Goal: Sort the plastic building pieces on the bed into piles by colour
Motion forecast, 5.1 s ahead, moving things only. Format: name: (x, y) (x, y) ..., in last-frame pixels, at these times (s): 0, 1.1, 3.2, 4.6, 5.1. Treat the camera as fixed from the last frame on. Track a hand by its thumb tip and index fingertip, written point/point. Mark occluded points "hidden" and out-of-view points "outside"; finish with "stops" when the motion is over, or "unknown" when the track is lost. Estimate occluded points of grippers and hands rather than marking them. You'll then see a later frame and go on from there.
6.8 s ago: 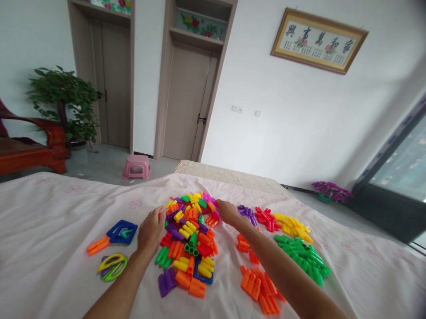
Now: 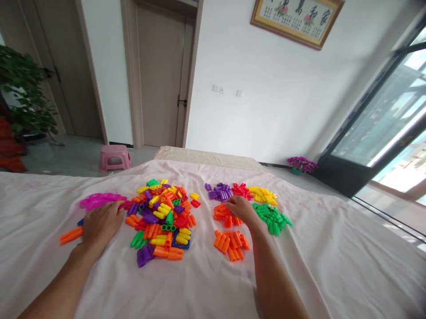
small yellow tube piece: (195, 196) (195, 196) (195, 196) (239, 183) (280, 199)
right hand: (229, 205)/(229, 210) (182, 226)/(177, 222) (233, 189)/(230, 188) (241, 183)/(239, 181) (285, 201)/(282, 196)

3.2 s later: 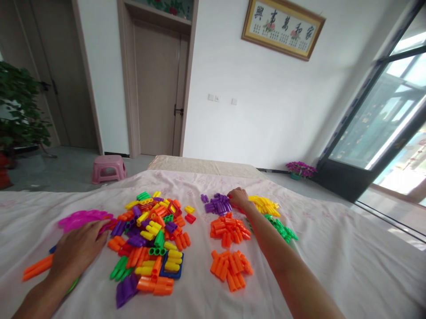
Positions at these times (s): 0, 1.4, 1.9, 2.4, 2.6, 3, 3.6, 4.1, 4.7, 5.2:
small yellow tube piece: (190, 210) (236, 194) (281, 209) hidden hidden hidden hidden hidden hidden hidden
purple tube piece: (171, 227) (171, 227) (171, 227) (171, 227) (171, 227) (170, 225) (203, 213) (223, 206) hidden hidden
right hand: (231, 200)/(227, 198) (239, 194)/(237, 191) (286, 211)/(283, 206) (255, 195)/(252, 191) (227, 201)/(223, 198) (168, 234)/(173, 224) unknown

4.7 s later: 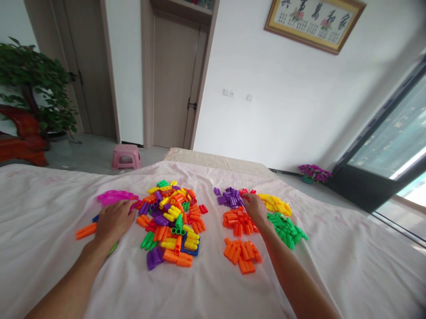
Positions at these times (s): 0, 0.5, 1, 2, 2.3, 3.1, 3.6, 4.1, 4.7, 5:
orange tube piece: (195, 209) (197, 211) (245, 211) (240, 214) hidden hidden hidden hidden hidden hidden
orange triple-tube piece: (198, 226) (198, 226) (198, 226) (198, 226) (198, 226) (218, 221) (220, 225) stops
small red tube piece: (203, 209) (203, 209) (203, 209) (203, 209) (203, 209) (203, 209) (203, 209) (203, 209) (203, 206) (232, 188)
right hand: (244, 199)/(241, 196) (198, 221)/(195, 215) (249, 214)/(246, 206) (249, 214)/(246, 209) (211, 232)/(203, 223) (226, 223)/(218, 217) (224, 229)/(218, 220) (225, 220)/(218, 214) (205, 213)/(201, 208) (233, 193)/(230, 185)

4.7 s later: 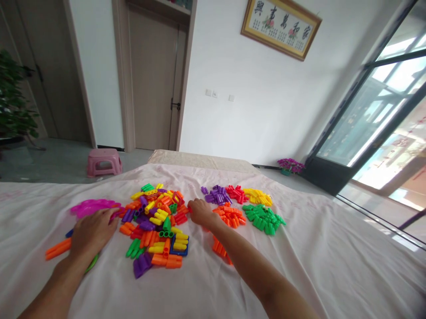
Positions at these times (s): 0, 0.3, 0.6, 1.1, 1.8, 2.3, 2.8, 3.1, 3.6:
small red tube piece: (190, 206) (218, 186) (237, 186) hidden hidden hidden hidden hidden hidden
red triple-tube piece: (180, 218) (180, 218) (180, 218) (180, 218) (179, 217) (220, 188) (244, 195) hidden hidden
right hand: (193, 213)/(189, 209) (219, 190)/(216, 183) (239, 187)/(236, 185) (236, 186)/(232, 184) (179, 223)/(175, 216) (222, 189)/(220, 185) unknown

